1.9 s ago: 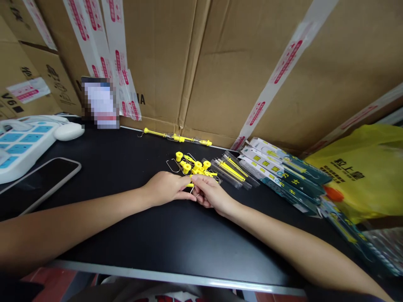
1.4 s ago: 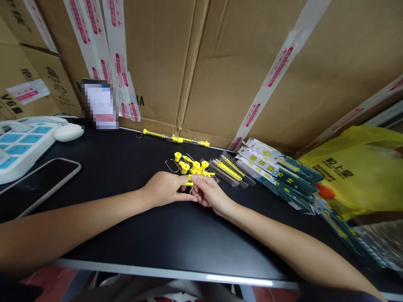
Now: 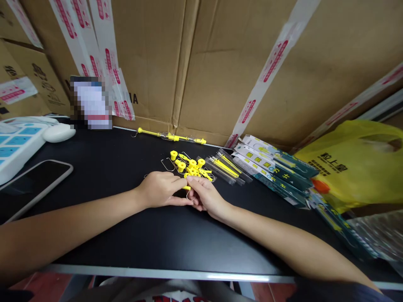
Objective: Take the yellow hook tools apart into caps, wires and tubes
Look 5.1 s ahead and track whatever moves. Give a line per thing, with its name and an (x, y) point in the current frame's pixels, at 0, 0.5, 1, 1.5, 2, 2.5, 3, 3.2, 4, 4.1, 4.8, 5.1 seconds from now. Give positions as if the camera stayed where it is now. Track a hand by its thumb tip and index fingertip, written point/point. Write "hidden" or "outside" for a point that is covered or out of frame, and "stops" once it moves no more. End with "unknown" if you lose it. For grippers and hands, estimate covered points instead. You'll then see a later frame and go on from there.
clear tube with yellow rod: (186, 188) (186, 190) (186, 192) (185, 191) (184, 198) (184, 202) (183, 200) (184, 199) (176, 174) (172, 168) (175, 164) (174, 164)
bent metal wire: (188, 194) (189, 195) (189, 196) (188, 196) (190, 189) (174, 170) (167, 165) (166, 166) hidden hidden hidden hidden
yellow ring cap: hidden hidden hidden hidden hidden hidden hidden hidden (174, 175) (178, 169) (192, 176) (192, 177)
left hand: (192, 201)/(181, 188) (191, 203)/(180, 189) (192, 204)/(179, 189) (193, 207)/(178, 190) (194, 206)/(177, 198) (185, 203)/(180, 202) (181, 201)/(181, 200) (181, 199)/(181, 199) (179, 180)/(182, 162) (175, 171)/(174, 150) (178, 165)/(178, 163) (175, 162)/(174, 161)
right hand: (187, 175)/(191, 193) (185, 177)/(190, 194) (183, 179)/(188, 194) (183, 180)/(188, 194) (188, 174)/(193, 188) (173, 164)/(179, 165) (167, 157)/(173, 160) (172, 157)/(176, 161) (193, 176)/(196, 186) (196, 172)/(197, 182) (196, 177)/(193, 172) (190, 182)/(192, 177)

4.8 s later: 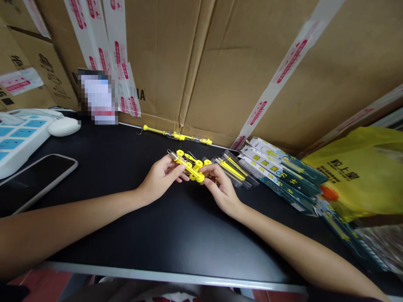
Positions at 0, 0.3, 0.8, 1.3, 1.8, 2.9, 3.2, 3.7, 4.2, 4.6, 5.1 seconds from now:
clear tube with yellow rod: (184, 165) (184, 165) (167, 159) (181, 166) (241, 155) (249, 170) stops
yellow ring cap: (200, 178) (199, 179) (184, 180) (183, 177) (182, 174) stops
yellow hook tool: (161, 132) (161, 132) (161, 132) (161, 132) (161, 132) (161, 132) (164, 132) (155, 132) (173, 178) (167, 187) (166, 189)
small yellow end cap: (178, 136) (178, 136) (178, 136) (178, 136) (178, 136) (178, 136) (182, 138) (176, 135) (207, 190) (201, 189) (199, 193)
left hand: (187, 166)/(185, 163) (184, 163)/(181, 162) (170, 150)/(171, 156) (184, 161)/(186, 166) (187, 170)/(191, 176) (177, 138)/(180, 135) (179, 140)/(181, 135) (170, 136)/(174, 133) (195, 190)/(202, 183) (192, 195)/(195, 185) (192, 200)/(189, 188)
right hand: (204, 179)/(200, 173) (197, 184)/(199, 178) (185, 184)/(184, 179) (185, 177)/(185, 183) (242, 161)/(242, 162) (213, 186)/(213, 188) (201, 202)/(199, 201) (199, 202)/(190, 210) unknown

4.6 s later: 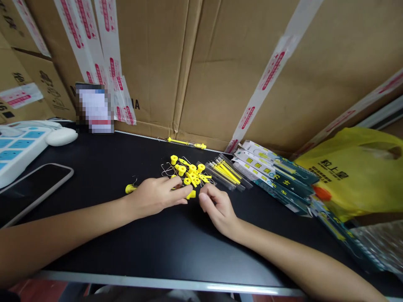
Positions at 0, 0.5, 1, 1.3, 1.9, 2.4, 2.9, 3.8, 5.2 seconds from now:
left hand: (185, 200)/(188, 189) (186, 205)/(182, 193) (185, 204)/(179, 196) stops
right hand: (201, 195)/(205, 207) (191, 198)/(195, 204) (189, 204)/(191, 202) (189, 204)/(192, 200) (189, 205)/(193, 204) (190, 201)/(194, 203) (188, 205)/(192, 203) stops

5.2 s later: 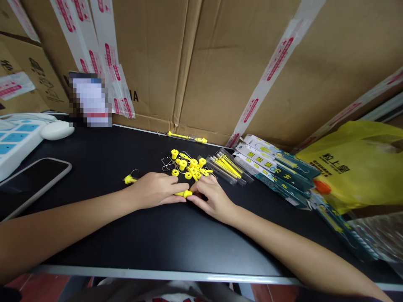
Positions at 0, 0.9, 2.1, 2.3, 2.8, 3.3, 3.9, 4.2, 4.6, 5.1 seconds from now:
left hand: (184, 199)/(181, 190) (183, 196)/(178, 191) (180, 193)/(179, 189) (179, 193)/(179, 189) (183, 193)/(182, 184) stops
right hand: (188, 198)/(192, 196) (188, 196)/(190, 195) (192, 193)/(193, 195) (192, 195)/(194, 193) (191, 192)/(192, 191) (192, 190)/(192, 190) (191, 194)/(193, 188) (190, 192)/(192, 191) stops

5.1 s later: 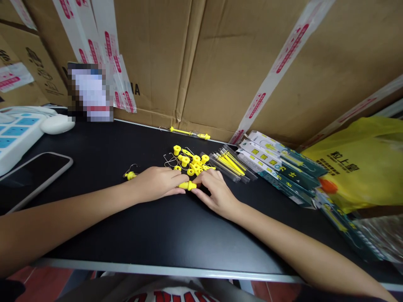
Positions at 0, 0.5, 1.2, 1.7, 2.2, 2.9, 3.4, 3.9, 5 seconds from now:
left hand: (186, 192)/(185, 183) (185, 192)/(185, 182) (185, 191)/(185, 180) (185, 191)/(186, 180) (186, 191)/(186, 179) (185, 190)/(186, 179) (185, 187)/(185, 177) (185, 187)/(185, 175) (185, 191)/(186, 183)
right hand: (193, 190)/(194, 189) (195, 192)/(196, 188) (194, 189)/(194, 187) (194, 188)/(193, 187) (198, 188)/(197, 188) (195, 188)/(196, 187) (197, 185)/(200, 185) (196, 183)/(201, 183) (187, 195)/(192, 186)

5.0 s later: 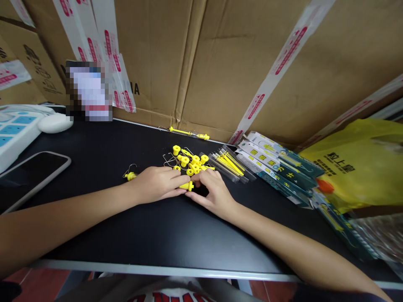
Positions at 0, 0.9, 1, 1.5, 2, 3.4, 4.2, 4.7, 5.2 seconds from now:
yellow hook tool: (161, 181) (164, 180) (163, 179) (164, 179) (163, 179) (166, 189) stops
left hand: (185, 191)/(186, 183) (187, 188)/(184, 179) (188, 188)/(185, 179) (186, 183)/(186, 177) (185, 183)/(187, 176) (188, 200)/(182, 195) (189, 192)/(182, 188) (190, 192)/(187, 185) (189, 192)/(188, 185)
right hand: (187, 195)/(192, 187) (191, 193)/(196, 189) (190, 196)/(196, 189) (186, 194)/(191, 196) (190, 192)/(189, 193) (197, 193)/(188, 194) (197, 189)/(189, 186) (195, 186)/(191, 188) (194, 187)/(191, 189)

